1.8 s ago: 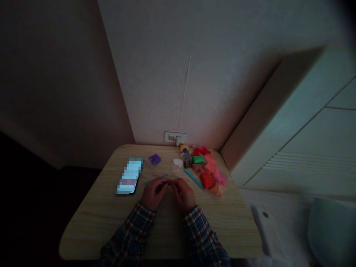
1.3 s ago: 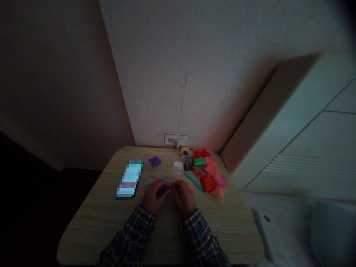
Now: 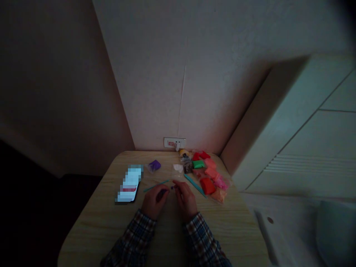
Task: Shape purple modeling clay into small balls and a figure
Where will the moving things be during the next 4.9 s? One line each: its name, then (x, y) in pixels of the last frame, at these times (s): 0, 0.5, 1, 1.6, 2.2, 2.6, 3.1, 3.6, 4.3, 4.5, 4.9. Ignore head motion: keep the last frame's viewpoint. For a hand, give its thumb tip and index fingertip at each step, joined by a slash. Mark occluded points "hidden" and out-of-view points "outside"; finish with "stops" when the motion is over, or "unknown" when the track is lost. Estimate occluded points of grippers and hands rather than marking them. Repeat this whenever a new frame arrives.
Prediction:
small purple clay ball: (173, 188) (173, 188) (176, 189) (177, 187) (186, 182) (187, 182) (187, 184) (185, 184) (187, 185) stops
left hand: (167, 192)/(169, 191) (166, 191)/(167, 187) (168, 192)/(166, 185) (169, 194)/(169, 191) (163, 189)/(164, 183) (164, 189)/(164, 182) (164, 190)/(163, 186) (164, 190)/(165, 185) (165, 191)/(164, 188) stops
right hand: (177, 189)/(171, 182) (176, 189)/(172, 188) (179, 188)/(175, 184) (179, 188)/(175, 186) (188, 184)/(185, 182) (190, 183)/(187, 182) (188, 184)/(186, 185) (186, 185)/(184, 184) (189, 185)/(186, 185) (187, 186)/(187, 187) (189, 186)/(187, 188)

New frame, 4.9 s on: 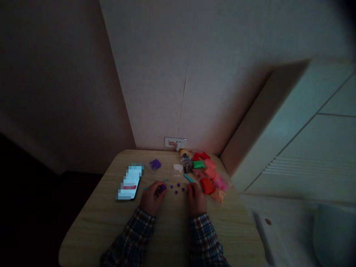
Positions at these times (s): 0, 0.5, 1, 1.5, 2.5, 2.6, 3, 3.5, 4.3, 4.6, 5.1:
purple clay lump: (161, 189) (162, 190) (162, 187) (162, 189) (163, 189) (163, 190) (164, 191) (164, 193) (167, 196) stops
small purple clay ball: (188, 186) (184, 191) (188, 189) (186, 190) (181, 193) (180, 193) (180, 193) hidden hidden hidden hidden
left hand: (166, 190)/(165, 187) (166, 190)/(166, 187) (166, 190)/(166, 187) (166, 190)/(165, 187) (166, 191)/(166, 187) (167, 191)/(167, 187) (166, 191)/(169, 188) (169, 193)/(170, 185) (167, 199)/(172, 193) (170, 197)/(173, 194) (169, 195)/(171, 197)
right hand: (189, 186)/(187, 188) (185, 189)/(184, 191) (188, 188)/(189, 191) (186, 189)/(187, 191) (183, 195)/(180, 194) (183, 195)/(180, 194) (182, 196)/(179, 194) (179, 193)/(175, 190) (173, 196)/(172, 198) (175, 196)/(173, 197) (173, 201)/(170, 197)

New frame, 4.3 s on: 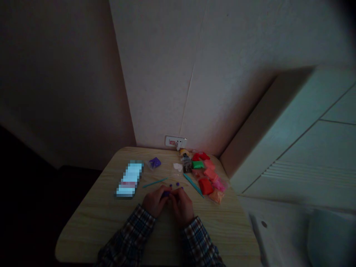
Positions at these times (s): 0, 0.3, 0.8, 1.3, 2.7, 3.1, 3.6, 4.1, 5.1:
right hand: (171, 195)/(170, 196) (173, 195)/(171, 196) (171, 199)/(169, 195) (173, 197)/(171, 198) (174, 195)/(172, 194) (175, 195)/(172, 194) (177, 193)/(174, 190) (176, 194)/(173, 193) (181, 190)/(178, 187)

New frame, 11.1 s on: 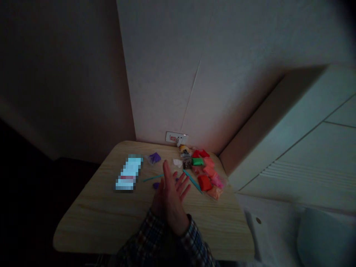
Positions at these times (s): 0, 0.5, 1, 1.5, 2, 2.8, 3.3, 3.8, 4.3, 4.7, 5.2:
small purple clay ball: hidden (168, 222) (165, 216) (170, 183) (175, 181) (175, 184) (178, 183) (180, 182) (178, 183) (180, 183) (183, 182)
right hand: (162, 185)/(171, 165) (198, 174)/(191, 167) (172, 209)/(167, 204) (174, 186)/(172, 186) (179, 181)/(176, 181) (177, 183)/(176, 183) (182, 182)/(178, 182) (182, 182)/(180, 181) (181, 182)/(178, 182) (184, 181)/(180, 183) (184, 182)/(183, 182)

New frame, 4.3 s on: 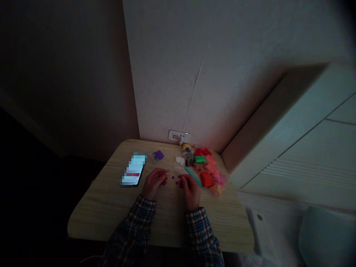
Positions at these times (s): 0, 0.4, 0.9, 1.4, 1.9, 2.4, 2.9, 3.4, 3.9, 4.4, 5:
small purple clay ball: (180, 177) (183, 178) (185, 177) (188, 177) (184, 176) (189, 178) (190, 178) (191, 181) hidden hidden hidden
left hand: (167, 176)/(166, 173) (167, 175)/(166, 173) (163, 174)/(163, 172) (162, 174)/(162, 173) (167, 176)/(167, 174) (164, 175)/(164, 174) (163, 175)/(165, 174) (165, 181)/(168, 176) stops
right hand: (183, 178)/(180, 177) (186, 176)/(182, 178) (186, 177)/(185, 177) (191, 177)/(189, 177) (184, 178)/(184, 176) (190, 177)/(189, 178) (192, 177)/(192, 178) (191, 179)/(190, 181) (191, 180)/(190, 182) (189, 183)/(188, 182) (186, 176)/(184, 174)

